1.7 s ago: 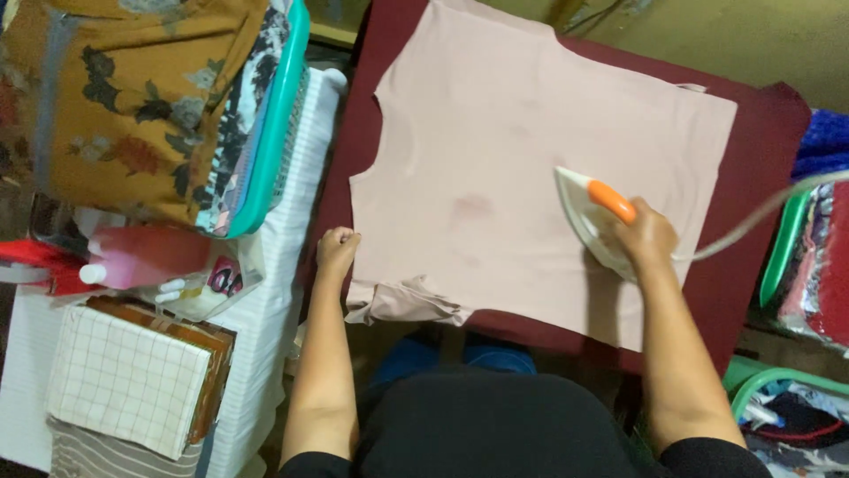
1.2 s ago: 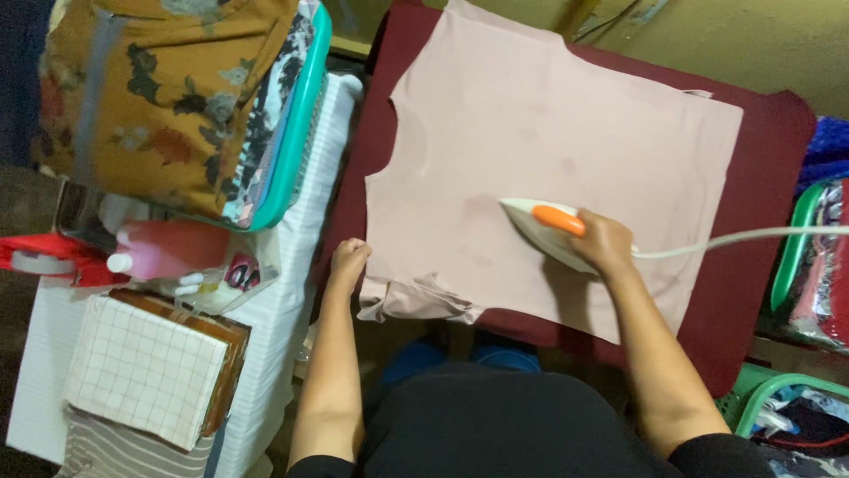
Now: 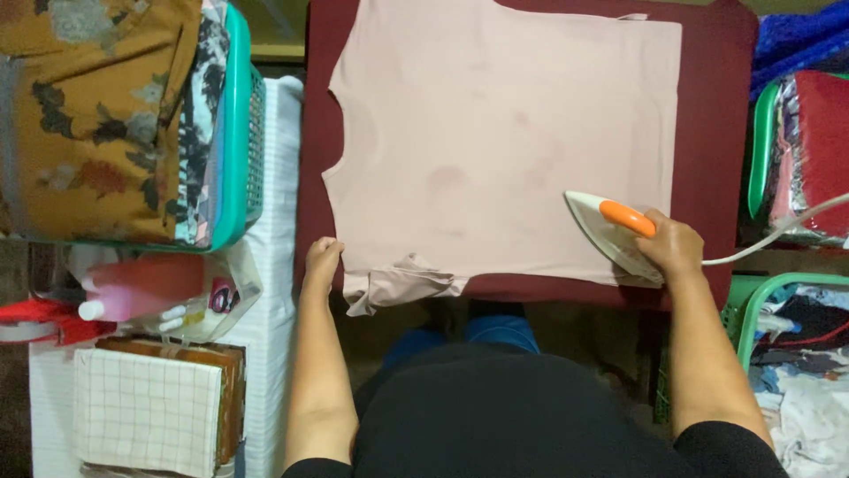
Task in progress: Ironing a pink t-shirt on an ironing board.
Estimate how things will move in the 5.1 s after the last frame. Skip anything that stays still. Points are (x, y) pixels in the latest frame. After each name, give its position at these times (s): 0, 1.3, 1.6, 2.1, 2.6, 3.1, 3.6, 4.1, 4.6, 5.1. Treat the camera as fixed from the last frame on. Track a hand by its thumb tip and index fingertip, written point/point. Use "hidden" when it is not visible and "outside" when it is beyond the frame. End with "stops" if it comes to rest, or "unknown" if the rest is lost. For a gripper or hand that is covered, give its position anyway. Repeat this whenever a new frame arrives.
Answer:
white iron with orange handle: (616, 234) (661, 240) (659, 181) (664, 104) (667, 62) (658, 145) (644, 248) (617, 245) (608, 122) (572, 70)
pink t-shirt: (501, 149) (487, 150) (484, 152) (492, 161) (490, 171) (486, 157) (483, 157) (483, 160) (478, 177) (497, 171)
left hand: (341, 245)/(341, 246) (341, 243)/(343, 244) (343, 243)/(345, 245) (345, 248)/(344, 253) (344, 254)/(341, 260) (342, 247)/(343, 250) (342, 243)/(340, 247) (339, 243)/(337, 247) (335, 256)/(331, 260) (347, 130)/(328, 121)
right hand: (633, 238)/(636, 216) (681, 248)/(691, 242) (678, 189)/(689, 181) (683, 106)/(697, 97) (679, 53)/(699, 51) (675, 149)/(689, 141) (664, 257)/(676, 252) (635, 252)/(645, 238) (628, 123)/(636, 114) (582, 72)/(590, 61)

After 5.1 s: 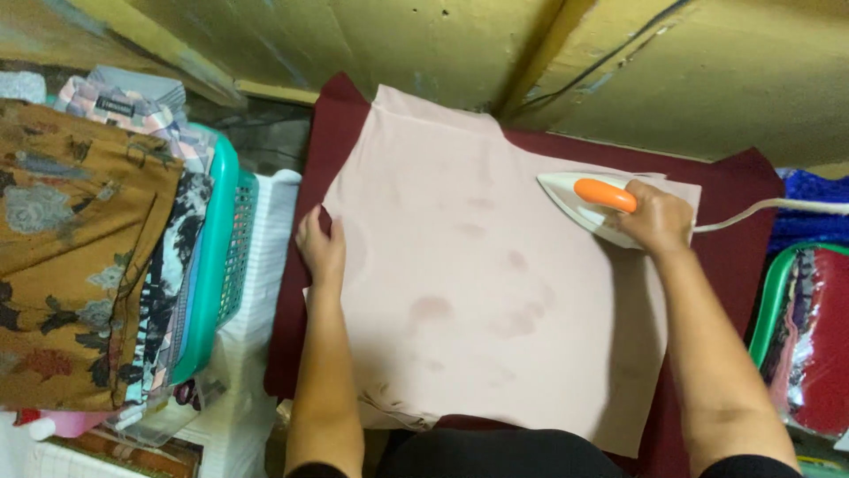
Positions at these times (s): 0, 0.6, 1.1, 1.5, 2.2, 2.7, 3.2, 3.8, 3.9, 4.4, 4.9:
white iron with orange handle: (597, 206) (469, 180) (375, 146) (485, 180) (437, 217) (345, 190) (466, 198) (652, 248) (638, 253) (431, 261) (526, 293)
pink t-shirt: (494, 281) (491, 272) (485, 274) (498, 280) (493, 284) (499, 255) (496, 272) (490, 277) (493, 275) (511, 264) (493, 264)
left hand: (336, 222)/(318, 209) (339, 196)/(339, 200) (340, 197)/(337, 199) (340, 197)/(338, 196) (337, 196)/(333, 195) (328, 204)/(325, 201) (328, 206)/(336, 198) (322, 233)/(313, 209) (324, 259)/(313, 238) (333, 355)/(313, 334) (338, 362)/(322, 342)
right hand: (608, 213)/(620, 203) (483, 183)/(494, 171) (399, 137)/(398, 130) (505, 179)/(509, 169) (455, 223)/(460, 213) (369, 187)/(367, 180) (490, 201)/(493, 191) (672, 253)/(691, 246) (665, 261)/(673, 250) (445, 266)/(451, 255) (539, 299)/(554, 297)

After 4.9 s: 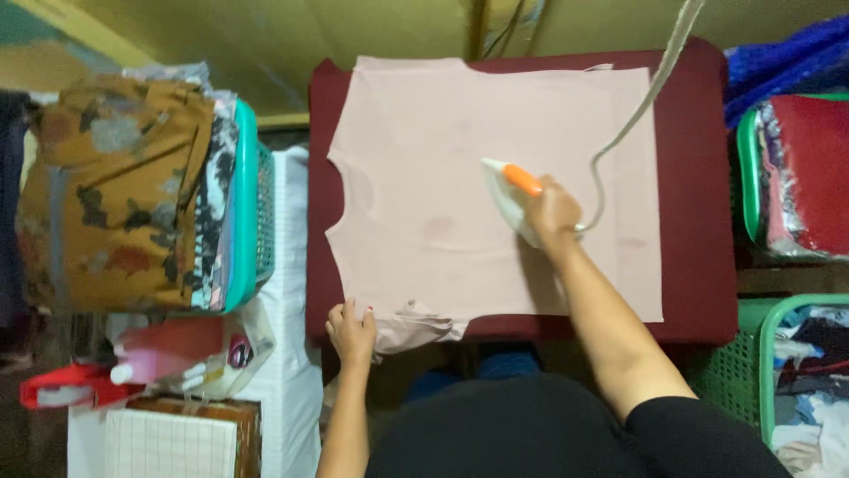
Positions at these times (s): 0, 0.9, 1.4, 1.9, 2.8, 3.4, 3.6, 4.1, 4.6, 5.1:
white iron with orange handle: (517, 198) (637, 137) (643, 86) (683, 105) (707, 121) stops
pink t-shirt: (488, 202) (483, 202) (480, 214) (481, 206) (491, 185) (494, 168) (495, 160) (500, 145) (502, 151) (496, 133)
left hand: (371, 312)/(354, 298) (401, 320)/(396, 309) (383, 332)/(389, 317) (386, 328)/(391, 311) (344, 345)/(350, 333) (235, 246)/(239, 230) (227, 185)/(227, 169) (254, 76)/(264, 60) (285, 60)/(298, 41) (397, 96)/(399, 71)
right hand: (528, 195)/(540, 190) (658, 138)/(669, 127) (660, 82)/(675, 71) (689, 92)/(710, 86) (609, 314)/(606, 302) (664, 242)/(663, 239) (662, 215)/(662, 211) (650, 166)/(650, 165) (642, 159)/(647, 156) (411, 105)/(401, 75)

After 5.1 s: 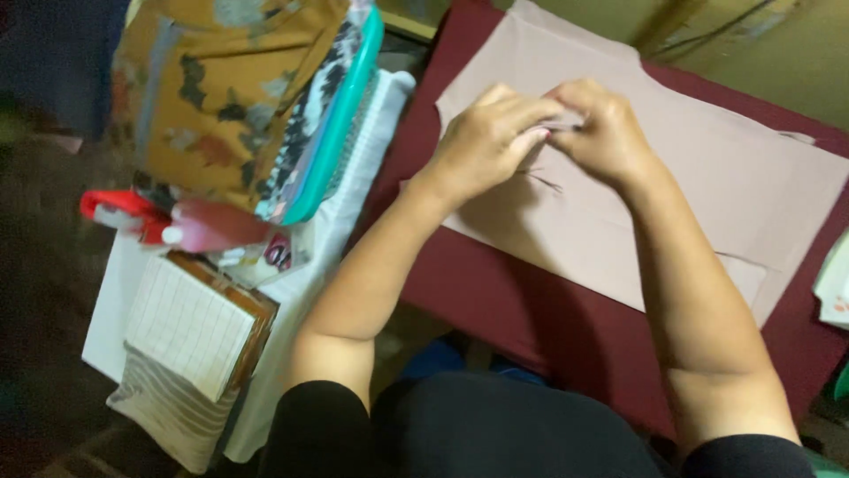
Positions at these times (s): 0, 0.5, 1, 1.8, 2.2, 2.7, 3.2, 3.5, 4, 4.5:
pink t-shirt: (617, 186) (602, 176) (602, 186) (606, 195) (618, 192) (613, 185) (606, 181) (611, 181) (609, 180) (613, 189)
left hand: (535, 132)/(553, 106) (490, 200)/(501, 198) (512, 191)/(524, 192) (426, 191)/(444, 199) (429, 207)/(435, 208) (420, 211)/(426, 218) (507, 236)/(495, 200) (507, 238)/(496, 203) (411, 215)/(408, 200) (401, 208)/(400, 207)
right hand: (544, 136)/(551, 99) (609, 64)/(587, 62) (552, 140)/(530, 127) (640, 277)/(644, 271) (656, 288)/(660, 268) (662, 287)/(664, 272) (573, 160)/(582, 150) (578, 148)/(585, 142) (654, 285)/(671, 284) (655, 288)/(663, 296)

